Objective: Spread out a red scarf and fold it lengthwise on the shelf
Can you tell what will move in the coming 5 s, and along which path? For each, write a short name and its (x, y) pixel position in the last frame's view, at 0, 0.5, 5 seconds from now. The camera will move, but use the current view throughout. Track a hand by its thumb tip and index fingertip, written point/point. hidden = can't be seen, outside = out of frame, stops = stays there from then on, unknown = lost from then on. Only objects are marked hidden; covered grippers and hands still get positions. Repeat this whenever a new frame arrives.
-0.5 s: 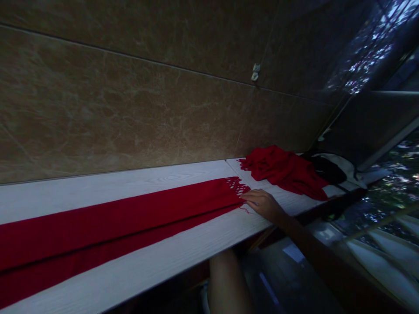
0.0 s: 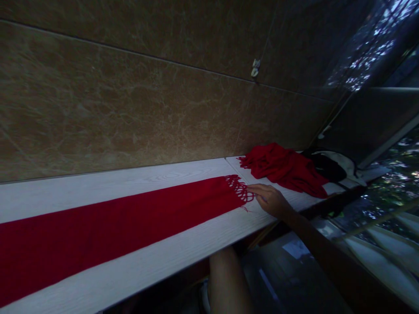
red fringed scarf: (46, 249) (71, 242) (111, 237)
right hand: (256, 195)/(243, 191) (204, 187)/(200, 177) unknown

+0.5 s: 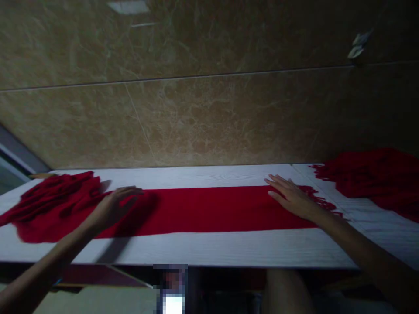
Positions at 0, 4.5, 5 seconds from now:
red fringed scarf: (174, 210) (186, 215) (189, 215)
left hand: (141, 195)/(142, 194) (72, 224)/(60, 215) (128, 218)/(130, 208)

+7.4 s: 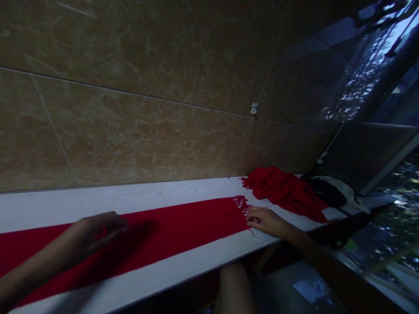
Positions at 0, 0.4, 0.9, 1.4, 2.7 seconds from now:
red fringed scarf: (39, 249) (80, 253) (79, 252) (73, 256) (65, 241)
right hand: (248, 221)/(246, 223) (249, 221)/(247, 226) (244, 208)/(244, 212) (240, 218)/(238, 220) (249, 200)/(238, 198)

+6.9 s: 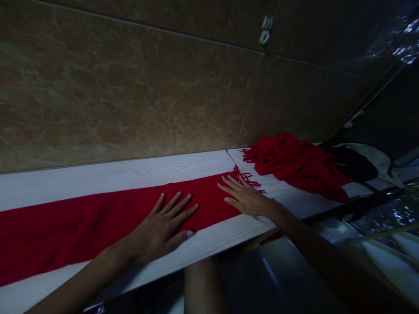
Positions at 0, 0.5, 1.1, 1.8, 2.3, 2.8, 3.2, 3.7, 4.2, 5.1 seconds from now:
red fringed scarf: (49, 235) (7, 256) (99, 227) (84, 232) (75, 236) (71, 235) (71, 235) (71, 236) (70, 236) (77, 236)
left hand: (188, 234)/(198, 206) (162, 219)/(170, 194) outside unknown
right hand: (223, 201)/(217, 186) (233, 194)/(228, 181) (202, 201)/(200, 184) unknown

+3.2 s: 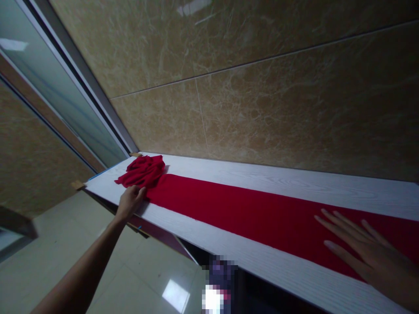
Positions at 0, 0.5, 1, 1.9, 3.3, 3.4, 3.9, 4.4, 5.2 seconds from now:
red fringed scarf: (219, 206) (220, 206) (219, 206) (221, 208) (218, 207) (218, 207) (215, 205) (217, 207) (209, 204)
left hand: (145, 189)/(141, 195) (145, 192)/(141, 196) (147, 194)/(143, 193) (184, 192)/(186, 183) (254, 218)/(251, 195) (253, 218)/(251, 195) (253, 218)/(251, 195) (255, 219)/(250, 195) (285, 215)/(283, 195)
right hand: (327, 247)/(311, 221) (331, 247)/(313, 224) (333, 247)/(313, 230) (329, 236)/(321, 212) (333, 230)/(330, 208) (333, 230)/(330, 207) (333, 230)/(331, 208) (334, 231)/(332, 209) (331, 222)/(323, 203)

